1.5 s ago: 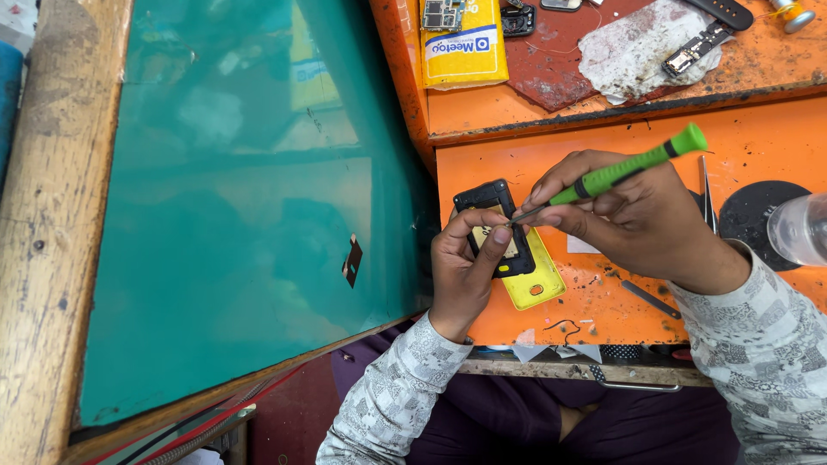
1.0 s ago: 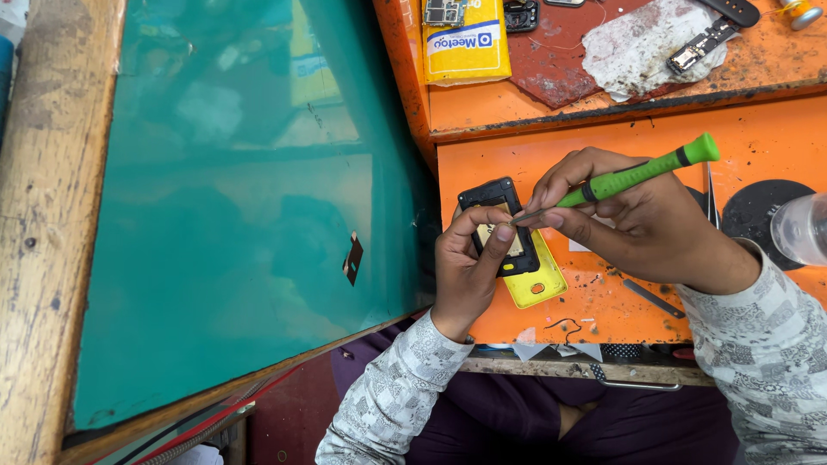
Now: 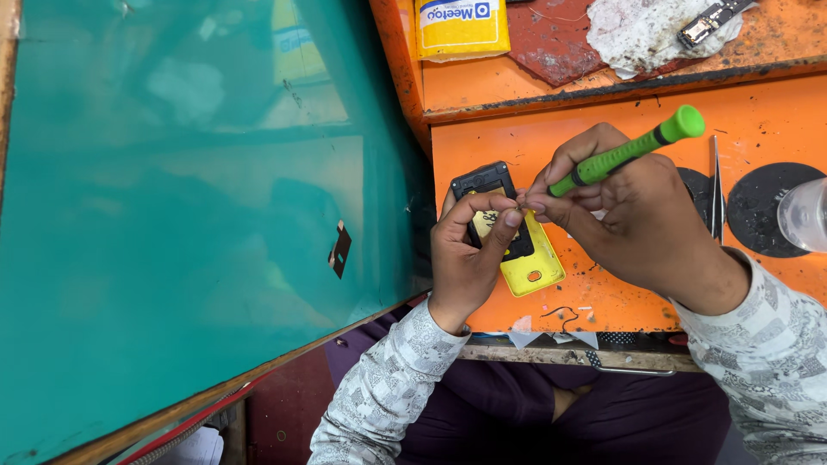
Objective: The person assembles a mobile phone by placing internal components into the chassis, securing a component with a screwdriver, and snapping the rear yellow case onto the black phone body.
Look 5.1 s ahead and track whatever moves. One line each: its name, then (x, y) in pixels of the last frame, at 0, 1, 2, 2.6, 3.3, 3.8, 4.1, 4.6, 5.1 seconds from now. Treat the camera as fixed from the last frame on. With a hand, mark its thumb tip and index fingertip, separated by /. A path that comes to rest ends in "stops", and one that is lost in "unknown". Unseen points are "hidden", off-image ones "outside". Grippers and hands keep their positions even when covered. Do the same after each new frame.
green screwdriver: (618, 158) (569, 193) (566, 163) (556, 152) (579, 210) (583, 217) (572, 230) (576, 223) outside
black phone body: (492, 213) (478, 194) (482, 193) (485, 194) (484, 194) (484, 193) (485, 195) (487, 196) (498, 195)
left hand: (519, 216)/(514, 210) (493, 231)/(438, 150) (495, 229)/(438, 149) (499, 229)/(442, 148) (496, 227)/(439, 147) (501, 219)/(439, 145) (495, 211)/(441, 145) (498, 213)/(442, 144) (508, 206)/(479, 147)
right hand: (548, 204)/(556, 180) (534, 218)/(541, 193) (529, 207)/(559, 133) (533, 208)/(582, 125) (561, 242)/(612, 212) (562, 241)/(609, 227) (563, 251)/(598, 236) (567, 238)/(606, 227) (699, 15)/outside

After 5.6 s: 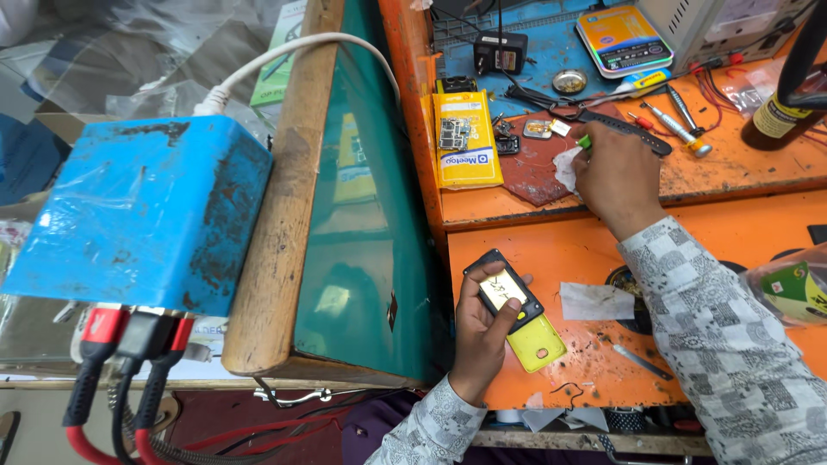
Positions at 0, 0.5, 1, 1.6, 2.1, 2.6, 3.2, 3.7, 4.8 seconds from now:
green screwdriver: (585, 141) (561, 294) (595, 312) (593, 282) (590, 270) (587, 267) (595, 264) (594, 264) (598, 276)
black phone body: (503, 292) (508, 300) (527, 308) stops
left hand: (517, 299)/(504, 267) (519, 296)/(523, 288) (524, 298)/(529, 304) (532, 307)/(526, 303) (536, 311)/(527, 306) (545, 320)/(534, 316) (554, 326)/(540, 321) (558, 331)/(548, 323) (549, 320)/(538, 315)
right hand: (579, 164)/(580, 140) (539, 293)/(544, 263) (566, 296)/(559, 271) (556, 295)/(545, 276) (560, 294)/(567, 286) (565, 299)/(574, 282) (570, 296)/(572, 267) (562, 307)/(570, 258) (559, 310)/(562, 299)

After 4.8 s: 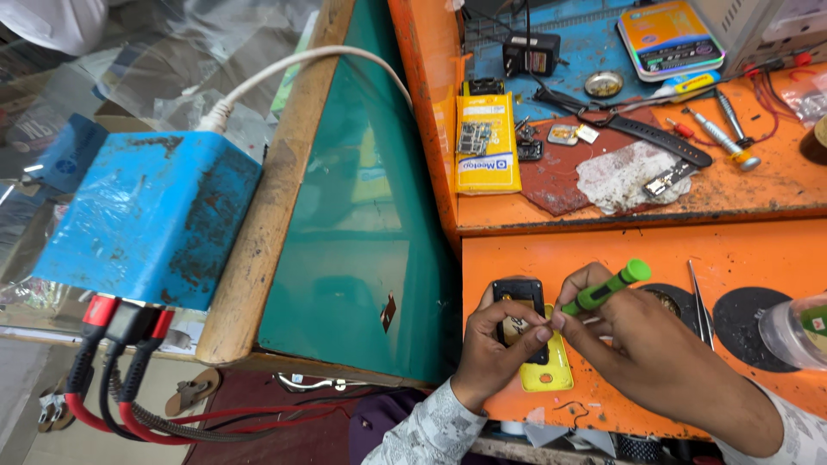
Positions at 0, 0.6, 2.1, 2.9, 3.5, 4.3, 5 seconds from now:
green screwdriver: (601, 292) (600, 292) (551, 305) (525, 298) (532, 309) (540, 344) (548, 344)
black phone body: (521, 320) (521, 320) (492, 279) (503, 295) (507, 303) (514, 300) (515, 299)
left hand: (550, 333)/(539, 326) (549, 337)/(535, 323) (420, 318)/(466, 250) (427, 320)/(474, 252) (428, 322)/(480, 254) (438, 322)/(484, 252) (439, 320)/(486, 251)
right hand: (558, 324)/(563, 312) (563, 332)/(572, 323) (531, 325)/(538, 293) (525, 336)/(547, 256) (530, 344)/(552, 275) (548, 361)/(549, 329) (535, 355)/(550, 333)

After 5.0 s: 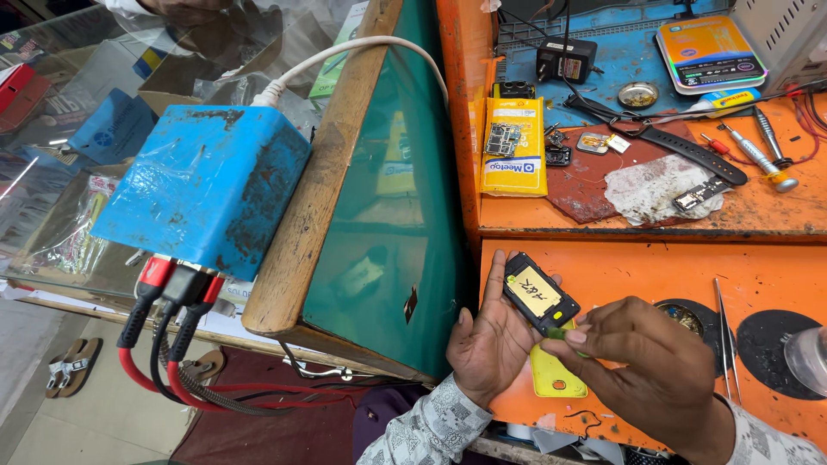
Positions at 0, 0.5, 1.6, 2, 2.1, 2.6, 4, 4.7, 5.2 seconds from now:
green screwdriver: (569, 336) (566, 340) (675, 200) (598, 183) (578, 214) stops
black phone body: (536, 293) (535, 292) (527, 295) (512, 299) (505, 299) (489, 308) (528, 325) (547, 332) (547, 332)
yellow phone back cover: (558, 362) (558, 362) (558, 362) (558, 362) (558, 362) (546, 354) (605, 358) (597, 380) (593, 380)
left hand: (459, 309)/(506, 248) (457, 308)/(505, 248) (524, 302)/(485, 250) (508, 296)/(511, 274) (501, 297)/(503, 276) (483, 298)/(489, 280) (544, 331)/(509, 278) (565, 383)/(578, 312) (568, 387)/(580, 321)
right hand: (552, 349)/(569, 328) (557, 346)/(573, 340) (666, 224)/(683, 209) (597, 212)/(600, 203) (596, 248)/(604, 245) (533, 352)/(539, 345) (635, 371)/(643, 358) (632, 385)/(636, 369) (593, 357)/(597, 344)

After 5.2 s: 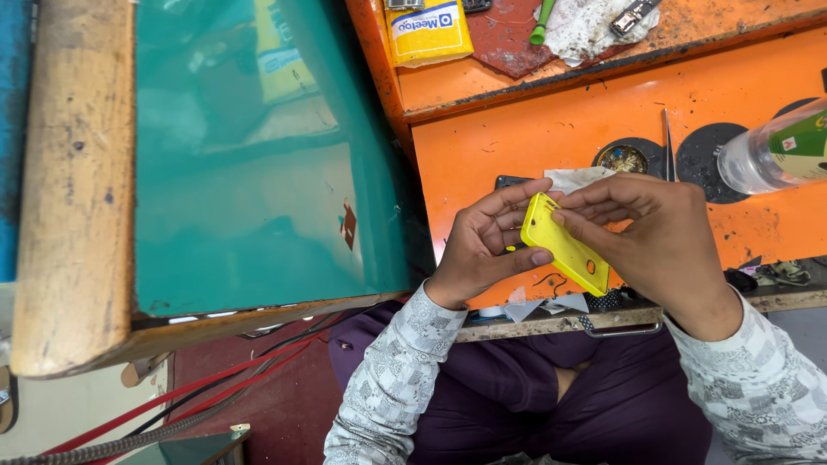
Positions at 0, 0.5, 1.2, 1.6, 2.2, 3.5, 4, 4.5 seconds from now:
black phone body: (514, 207) (514, 207) (514, 207) (514, 207) (514, 207) (532, 254) (533, 256) (575, 245)
yellow phone back cover: (566, 243) (564, 244) (566, 238) (565, 238) (563, 239) (512, 196) stops
left hand: (547, 257)/(548, 183) (549, 260)/(548, 188) (540, 242)/(541, 183) (544, 250)/(539, 182) (545, 253)/(543, 183) (483, 197)/(476, 152) (491, 202)/(482, 155) (484, 202)/(480, 155)
right hand: (569, 217)/(570, 202) (563, 215)/(566, 198) (597, 219)/(590, 202) (578, 223)/(576, 202) (569, 222)/(567, 211) (515, 306)/(537, 265) (516, 283)/(560, 223) (563, 266)/(580, 235)

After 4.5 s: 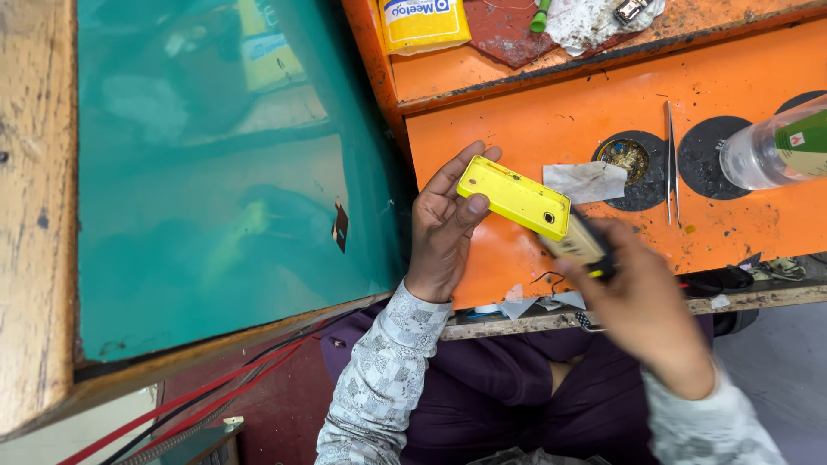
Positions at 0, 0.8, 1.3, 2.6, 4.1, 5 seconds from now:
black phone body: (578, 243) (600, 207) (547, 220) (547, 215) (535, 206) (536, 208)
yellow phone back cover: (514, 198) (546, 223) (534, 218) (546, 203) (538, 192) (539, 194)
left hand: (483, 199)/(480, 147) (522, 217)/(521, 167) (525, 222)/(517, 166) (522, 221)/(525, 192) (513, 210)/(510, 185) (516, 213)/(513, 188)
right hand: (565, 263)/(583, 230) (607, 231)/(608, 187) (558, 238)/(548, 199) (572, 238)/(584, 195) (516, 226)/(566, 184) (518, 225)/(568, 184)

